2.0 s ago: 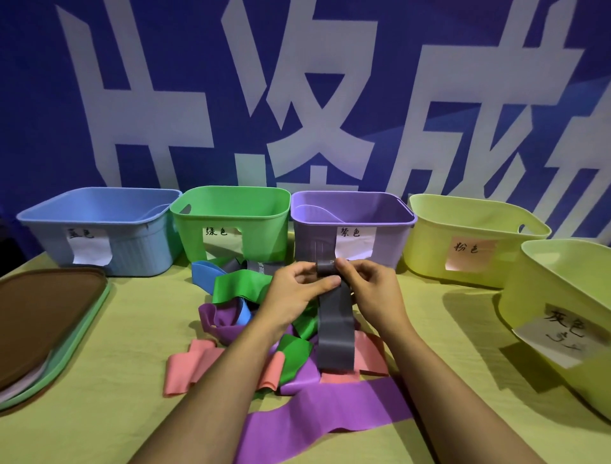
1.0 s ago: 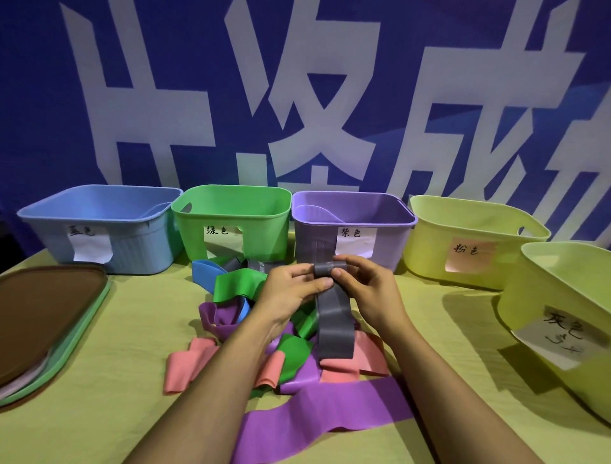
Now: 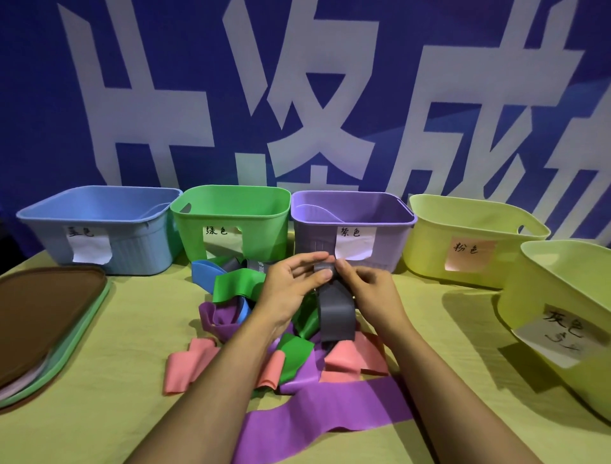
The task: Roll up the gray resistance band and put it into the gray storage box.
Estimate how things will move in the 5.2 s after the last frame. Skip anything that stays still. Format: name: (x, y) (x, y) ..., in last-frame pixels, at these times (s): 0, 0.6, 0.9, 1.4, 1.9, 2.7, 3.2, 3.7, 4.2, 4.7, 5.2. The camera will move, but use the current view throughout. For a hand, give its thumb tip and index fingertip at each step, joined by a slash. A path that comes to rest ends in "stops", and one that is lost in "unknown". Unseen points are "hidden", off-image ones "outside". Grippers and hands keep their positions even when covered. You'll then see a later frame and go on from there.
gray resistance band: (336, 304) (332, 295) (330, 293) (326, 290) (332, 287) (330, 281) (331, 279) (334, 271) (328, 271) (327, 263) (330, 262)
left hand: (330, 277)/(327, 256) (336, 282)/(330, 281) (332, 283)/(329, 275) (328, 277)/(328, 266) (330, 281)/(334, 269) (326, 269)/(325, 258) (332, 283)/(330, 261) (328, 263)/(333, 272) (333, 279)/(337, 261) (332, 274)/(328, 248) (329, 264)/(330, 259)
right hand: (338, 258)/(329, 276) (344, 260)/(335, 261) (341, 264)/(332, 262) (337, 271)/(333, 254) (336, 269)/(334, 254) (341, 256)/(324, 276) (338, 260)/(324, 275) (331, 275)/(322, 270) (337, 267)/(327, 262) (338, 270)/(330, 267) (338, 265)/(325, 263)

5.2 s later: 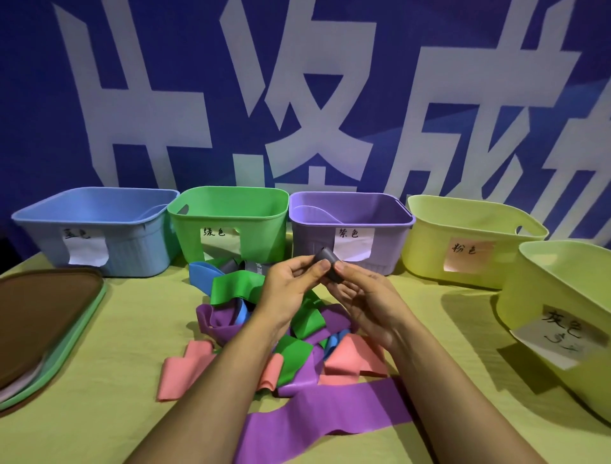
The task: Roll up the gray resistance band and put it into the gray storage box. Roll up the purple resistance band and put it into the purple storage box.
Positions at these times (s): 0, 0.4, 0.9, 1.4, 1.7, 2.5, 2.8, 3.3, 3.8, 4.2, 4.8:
gray resistance band: (328, 263) (337, 274) (343, 271) (418, 232) (553, 228) hidden hidden hidden hidden hidden hidden
purple resistance band: (318, 410) (318, 410) (318, 410) (318, 410) (318, 410) (318, 410) (318, 410) (337, 404) (333, 363) (358, 303) (372, 298)
left hand: (327, 265)/(328, 260) (330, 272)/(337, 254) (324, 267)/(327, 253) (373, 247)/(375, 239) (420, 252)/(420, 244) (402, 260)/(409, 254) (368, 272)/(372, 266) (354, 324)/(361, 318) (369, 295)/(368, 283) (362, 211)/(361, 210) (377, 146)/(373, 154)
right hand: (336, 266)/(323, 265) (344, 268)/(332, 262) (343, 272)/(337, 270) (412, 227)/(416, 221) (541, 216)/(561, 219) (537, 248)/(549, 254) (450, 264)/(452, 267) (403, 378)/(418, 377) (380, 255)/(371, 255) (378, 184)/(369, 168) (374, 197)/(376, 151)

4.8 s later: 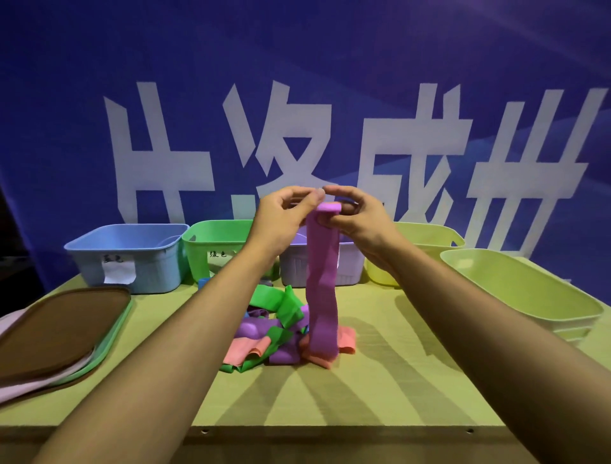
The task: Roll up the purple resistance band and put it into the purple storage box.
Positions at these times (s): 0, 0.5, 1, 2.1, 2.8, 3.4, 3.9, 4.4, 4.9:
purple resistance band: (323, 280) (317, 274) (310, 263) (317, 296) (320, 313) (321, 323) (321, 325) stops
left hand: (319, 191)/(319, 195) (320, 195)/(320, 193) (313, 185)/(310, 181) (316, 216)/(316, 213) (313, 244)/(313, 240) (314, 266)/(314, 260) (308, 274)/(310, 264) (307, 274)/(311, 264) (312, 281)/(312, 267)
right hand: (323, 220)/(323, 193) (318, 218)/(320, 200) (303, 273)/(300, 273) (323, 352)/(334, 360) (338, 248)/(339, 265) (319, 266)/(318, 262) (318, 267)/(318, 262) (318, 267)/(316, 271) (316, 272)/(315, 270)

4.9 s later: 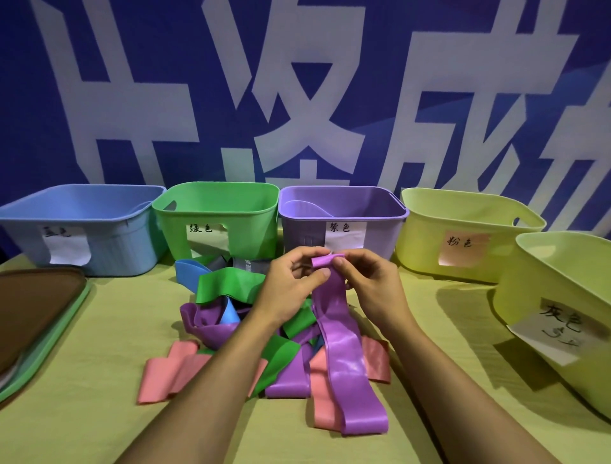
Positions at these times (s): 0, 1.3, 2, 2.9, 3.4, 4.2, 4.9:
purple resistance band: (343, 342) (341, 342) (341, 341) (341, 336) (340, 337) (335, 320) (338, 317)
left hand: (329, 272)/(329, 252) (324, 266)/(321, 253) (326, 257)/(328, 258) (330, 260)/(331, 261) (329, 267)/(328, 262) (325, 251)/(328, 264) (330, 271)/(328, 258)
right hand: (335, 261)/(333, 258) (331, 268)/(330, 270) (337, 263)/(334, 258) (337, 263)/(334, 259) (347, 250)/(337, 273) (334, 264)/(332, 260) (340, 256)/(334, 270)

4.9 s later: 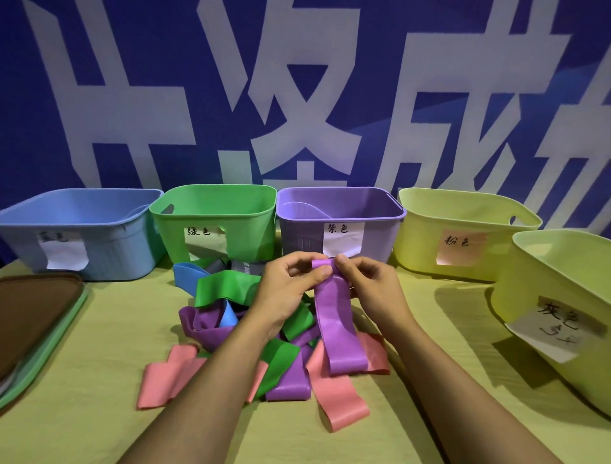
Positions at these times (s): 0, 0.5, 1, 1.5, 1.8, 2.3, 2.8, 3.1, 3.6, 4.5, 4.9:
purple resistance band: (337, 318) (331, 307) (333, 307) (332, 302) (325, 296) (329, 291) (329, 283) (322, 278) (331, 275) (322, 267) (319, 259)
left hand: (329, 272)/(327, 260) (327, 251)/(331, 265) (328, 268)/(330, 264) (329, 273)/(328, 260) (323, 248)/(329, 264) (328, 262)/(330, 265) (329, 272)/(323, 256) (323, 246)/(329, 266) (329, 269)/(331, 267) (323, 273)/(320, 261) (327, 266)/(314, 243)
right hand: (339, 257)/(333, 271) (333, 265)/(331, 258) (346, 249)/(334, 274) (337, 259)/(331, 271) (331, 267)/(328, 265) (348, 248)/(329, 272) (338, 261)/(330, 273) (328, 269)/(322, 263) (342, 252)/(337, 281) (329, 272)/(326, 264) (334, 261)/(328, 264)

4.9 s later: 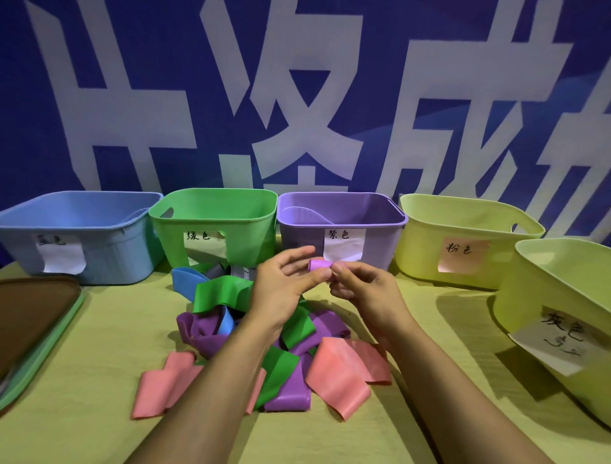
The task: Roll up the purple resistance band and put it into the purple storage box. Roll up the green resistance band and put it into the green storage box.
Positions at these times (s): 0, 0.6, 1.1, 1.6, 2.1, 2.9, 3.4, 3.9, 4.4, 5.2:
purple resistance band: (320, 266) (319, 253) (319, 201) hidden hidden hidden hidden hidden hidden hidden
green resistance band: (227, 293) (227, 293) (227, 293) (227, 293) (227, 293) (305, 297) (308, 278) (302, 277) (306, 237) (315, 306)
left hand: (328, 273)/(315, 249) (316, 253)/(312, 248) (326, 195)/(311, 201) (314, 224)/(303, 212) (319, 205)/(319, 211) (317, 267)/(317, 261) (324, 277)/(323, 260) (304, 244)/(295, 253) (306, 131)/(300, 166) (309, 166)/(305, 196)
right hand: (335, 268)/(329, 270) (332, 263)/(329, 260) (342, 264)/(335, 262) (346, 264)/(339, 265) (326, 280)/(325, 286) (316, 278)/(324, 302) (349, 250)/(328, 276) (304, 295)/(309, 298) (299, 265)/(302, 249) (323, 384)/(343, 399)

